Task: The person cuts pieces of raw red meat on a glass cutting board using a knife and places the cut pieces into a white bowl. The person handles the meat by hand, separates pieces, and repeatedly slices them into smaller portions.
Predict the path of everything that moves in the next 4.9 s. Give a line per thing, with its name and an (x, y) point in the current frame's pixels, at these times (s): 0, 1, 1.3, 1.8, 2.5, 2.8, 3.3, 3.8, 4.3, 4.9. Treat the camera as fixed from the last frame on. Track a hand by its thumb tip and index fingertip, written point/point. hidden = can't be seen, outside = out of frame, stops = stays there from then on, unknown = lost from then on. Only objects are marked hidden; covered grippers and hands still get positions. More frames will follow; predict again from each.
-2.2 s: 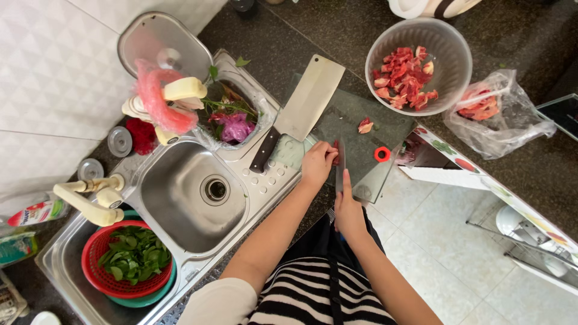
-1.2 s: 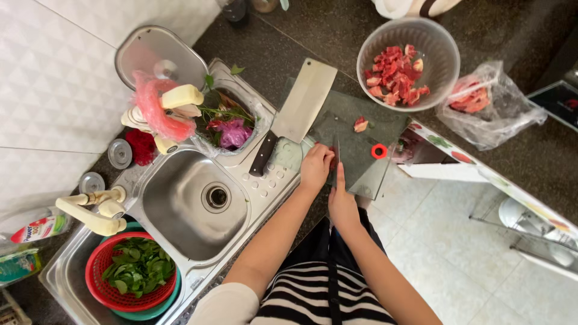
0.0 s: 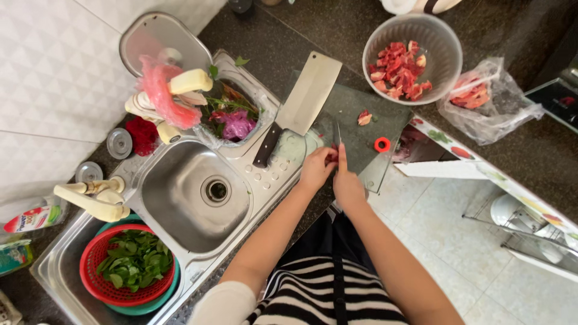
blue-handled knife: (339, 144) (353, 149) (376, 140) (399, 132) (477, 144) (513, 157) (510, 136) (520, 79) (513, 88) (523, 106)
small piece of red meat: (331, 157) (325, 141) (346, 144) (351, 145) (378, 116) (399, 73) (433, 60) (474, 97) (470, 101) (406, 90)
left hand: (336, 163)/(335, 154) (320, 145)/(326, 130) (330, 145)/(330, 135) (352, 153)/(349, 145) (377, 118)/(382, 116) (405, 79)/(404, 74) (437, 66)/(434, 58) (470, 88)/(469, 84) (465, 91)/(462, 92) (409, 93)/(404, 87)
right hand: (337, 175)/(345, 147) (353, 169)/(359, 144) (367, 158)/(384, 139) (389, 144)/(409, 125) (463, 154)/(483, 140) (497, 166)/(517, 155) (492, 145)/(521, 131) (490, 101)/(549, 65) (489, 108)/(538, 70) (504, 118)/(537, 94)

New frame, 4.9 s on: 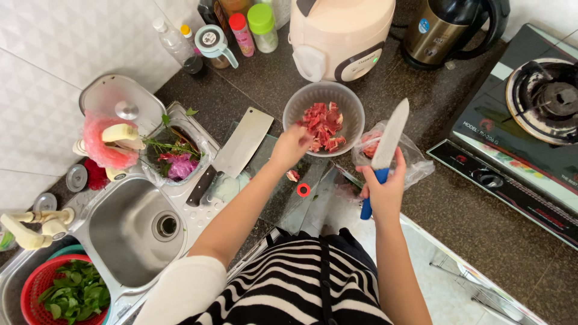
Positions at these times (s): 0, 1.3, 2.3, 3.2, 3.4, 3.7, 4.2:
blue-handled knife: (383, 158) (428, 156) (422, 156) (423, 139) (421, 141) (423, 143) (424, 146)
long strip of raw red meat: (371, 145) (391, 143) (387, 145) (399, 149) stops
clear plastic bag of meat: (396, 156) (396, 156) (388, 151) (408, 157) (411, 157) (413, 155) (411, 160)
left hand: (311, 142)/(308, 137) (390, 137)/(389, 130) (384, 137)/(385, 130) (403, 150)/(407, 144) (403, 152)/(409, 147) (410, 154)/(414, 149) (409, 148)/(408, 141)
right hand: (366, 167)/(395, 148) (417, 162)/(436, 153) (413, 162)/(436, 152) (395, 152)/(442, 142) (396, 154)/(439, 144) (401, 151)/(445, 144) (402, 153)/(438, 146)

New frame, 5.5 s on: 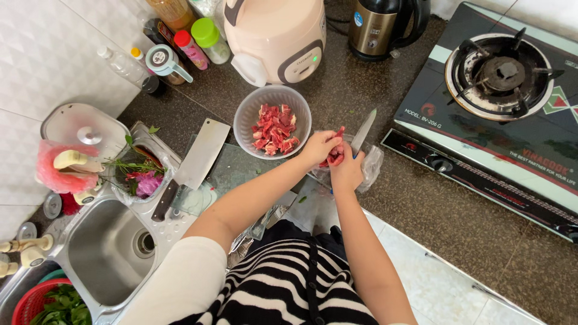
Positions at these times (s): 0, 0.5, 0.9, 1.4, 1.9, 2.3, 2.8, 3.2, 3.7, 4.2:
blue-handled knife: (358, 142) (358, 141) (358, 142) (356, 139) (355, 137) (353, 133) (352, 134) (354, 140) (356, 142) (346, 154)
long strip of raw red meat: (335, 150) (331, 149) (330, 150) (328, 146) (329, 145) (329, 141) (338, 139) (347, 133) (344, 129) (350, 126)
left hand: (339, 139)/(340, 145) (330, 139)/(334, 143) (327, 135)/(333, 141) (325, 127)/(332, 132) (326, 122)/(334, 128) (328, 120)/(336, 126) (342, 122)/(347, 132) (355, 113)/(361, 122) (351, 102)/(360, 108) (353, 104)/(362, 111)

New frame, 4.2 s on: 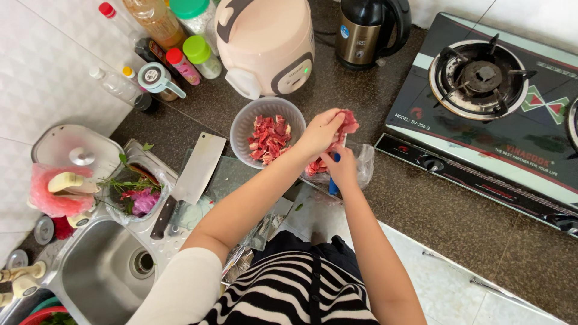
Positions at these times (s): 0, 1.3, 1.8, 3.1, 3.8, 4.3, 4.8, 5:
blue-handled knife: (338, 162) (289, 154) (218, 182) (270, 209) (206, 238) (206, 229) (199, 207) (204, 213)
long strip of raw red meat: (340, 135) (262, 160) (204, 209) (225, 205) (221, 202) (214, 201) stops
left hand: (342, 114)/(351, 120) (217, 135)/(230, 140) (165, 217)/(174, 214) (236, 152)/(234, 144) (201, 228)/(199, 222) (201, 219)/(198, 218) (196, 218)/(194, 216) (196, 217)/(194, 215)
right hand: (322, 155)/(333, 148) (282, 168)/(284, 165) (217, 203)/(218, 200) (264, 223)/(279, 207) (217, 256)/(212, 239) (216, 257)/(210, 232) (207, 234)/(203, 208) (209, 241)/(207, 214)

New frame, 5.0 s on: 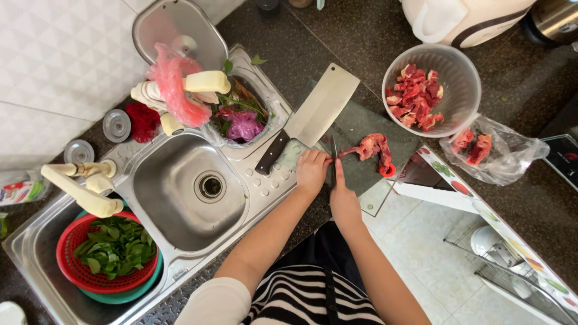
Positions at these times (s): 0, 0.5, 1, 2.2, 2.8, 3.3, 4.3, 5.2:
blue-handled knife: (336, 158) (339, 161) (338, 150) (377, 183) (413, 201) (417, 207) (361, 157) (356, 152)
long strip of raw red meat: (372, 146) (375, 147) (376, 145) (369, 146) (381, 147) (362, 131) (359, 130) (367, 147)
left hand: (329, 160)/(328, 158) (334, 164)/(334, 161) (334, 164)/(330, 166) (322, 168)/(320, 160) (375, 151)/(388, 131) (363, 127)/(364, 133) (347, 149)/(341, 150) (352, 158)/(346, 162)
right hand: (335, 190)/(343, 160) (338, 195)/(346, 166) (337, 182)/(345, 151) (371, 193)/(385, 168) (403, 206)/(422, 194) (407, 212)/(422, 201) (374, 182)/(367, 160) (362, 184)/(361, 159)

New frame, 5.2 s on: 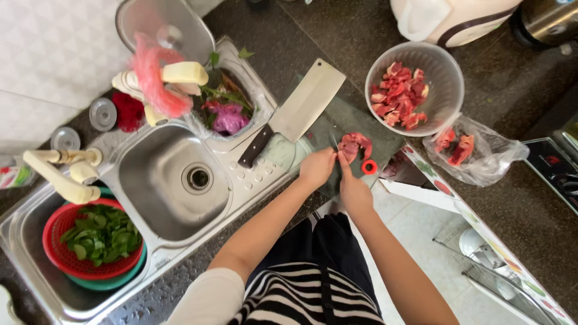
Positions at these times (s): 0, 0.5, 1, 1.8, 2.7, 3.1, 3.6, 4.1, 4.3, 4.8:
blue-handled knife: (338, 150) (336, 147) (343, 167) (343, 182) (328, 167) (328, 152) (329, 155) (328, 164) (331, 141) (330, 150)
thin slice of red meat: hidden hidden (325, 155) (333, 149) (329, 147) stops
left hand: (334, 157)/(328, 160) (335, 153)/(332, 156) (326, 151)/(339, 141) (319, 159)/(338, 141) (322, 153)/(321, 150) stops
right hand: (343, 183)/(342, 157) (340, 170)/(342, 148) (344, 179)/(350, 155) (340, 201)/(352, 179) (324, 197)/(333, 171) (324, 182)/(333, 154) (326, 186)/(336, 160) (326, 196)/(335, 167) (327, 170)/(336, 141) (325, 185)/(336, 156)

